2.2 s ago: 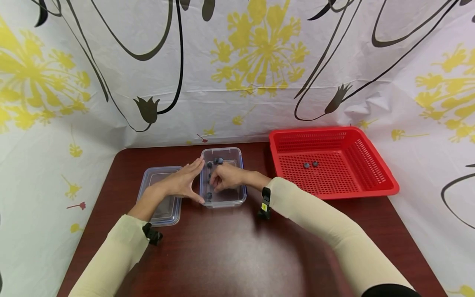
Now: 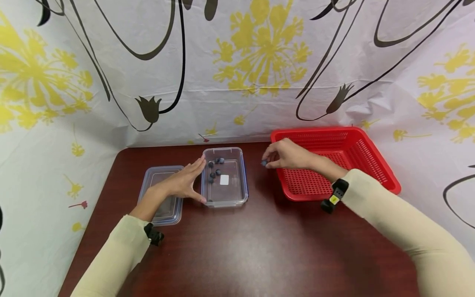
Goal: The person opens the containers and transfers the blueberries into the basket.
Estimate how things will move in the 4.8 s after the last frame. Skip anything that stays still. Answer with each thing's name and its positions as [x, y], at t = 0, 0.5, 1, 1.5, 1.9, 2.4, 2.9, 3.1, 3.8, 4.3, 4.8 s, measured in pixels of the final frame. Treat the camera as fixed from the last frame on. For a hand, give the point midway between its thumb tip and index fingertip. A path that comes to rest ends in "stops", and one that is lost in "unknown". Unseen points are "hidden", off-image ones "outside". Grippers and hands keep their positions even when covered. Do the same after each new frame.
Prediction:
blueberry: [264, 163] [304, 157] [319, 165] [315, 169] stops
blueberry: [210, 200] [210, 200] [210, 200] [210, 200] [210, 200] [210, 200] [210, 200] [210, 200] [210, 200] [210, 199] [221, 191]
right hand: [270, 165] [309, 159] [323, 166] [322, 163] [299, 157] [255, 169] [228, 184] [224, 191] [216, 199] [216, 200] [223, 191]

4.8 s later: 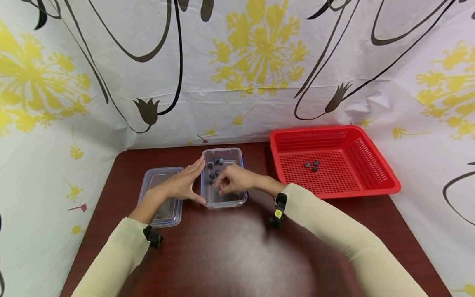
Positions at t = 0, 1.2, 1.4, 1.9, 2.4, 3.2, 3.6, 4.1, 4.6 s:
blueberry: [220, 192] [282, 159] [294, 156] [320, 157] [325, 163] stops
right hand: [222, 192] [287, 162] [300, 159] [324, 158] [333, 159] [288, 149] [249, 154] [223, 168] [221, 171]

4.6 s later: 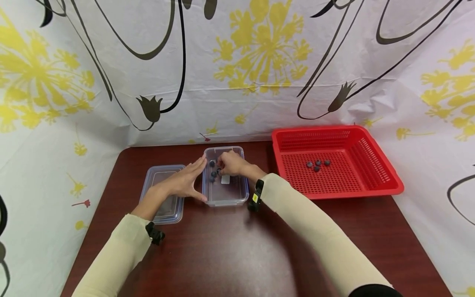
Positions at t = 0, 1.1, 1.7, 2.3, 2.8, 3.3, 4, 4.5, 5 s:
blueberry: [220, 172] [219, 172] [230, 168] [273, 158] [305, 159] [318, 164] [312, 170] stops
right hand: [223, 170] [223, 171] [235, 169] [278, 160] [311, 161] [322, 164] [287, 155] [245, 163] [226, 169]

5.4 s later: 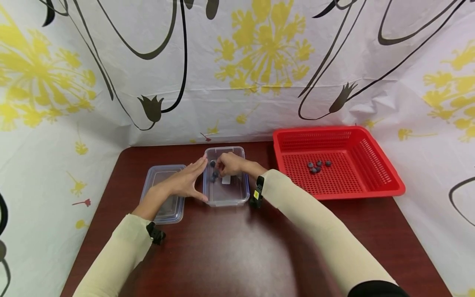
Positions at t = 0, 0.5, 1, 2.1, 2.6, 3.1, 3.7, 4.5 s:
blueberry: [215, 174] [215, 174] [215, 175] [241, 168] [277, 156] [306, 154] [324, 161] hidden
right hand: [222, 174] [220, 175] [219, 176] [245, 171] [282, 159] [311, 156] [330, 162] [308, 148]

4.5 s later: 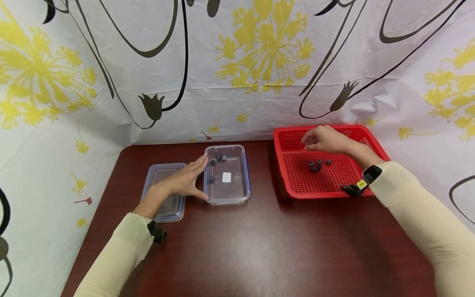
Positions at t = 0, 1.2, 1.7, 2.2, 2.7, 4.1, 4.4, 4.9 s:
blueberry: [212, 179] [212, 179] [212, 179] [212, 179] [212, 179] [247, 166] [264, 164] [298, 161]
right hand: [308, 147] [230, 168] [220, 177] [217, 180] [217, 181] [252, 168] [269, 167] [303, 164]

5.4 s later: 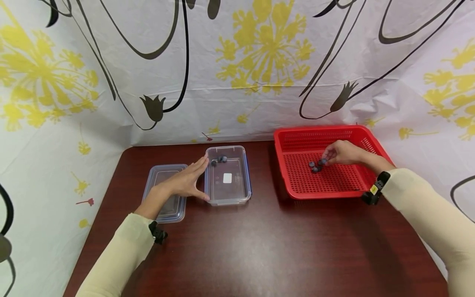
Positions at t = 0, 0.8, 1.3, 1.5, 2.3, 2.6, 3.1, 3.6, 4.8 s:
blueberry: [224, 159] [224, 159] [224, 159] [224, 159] [224, 159] [224, 159] [224, 159] [223, 161] [231, 152]
right hand: [329, 163] [315, 150] [270, 151] [257, 153] [232, 163] [230, 163] [229, 163] [226, 164] [235, 154]

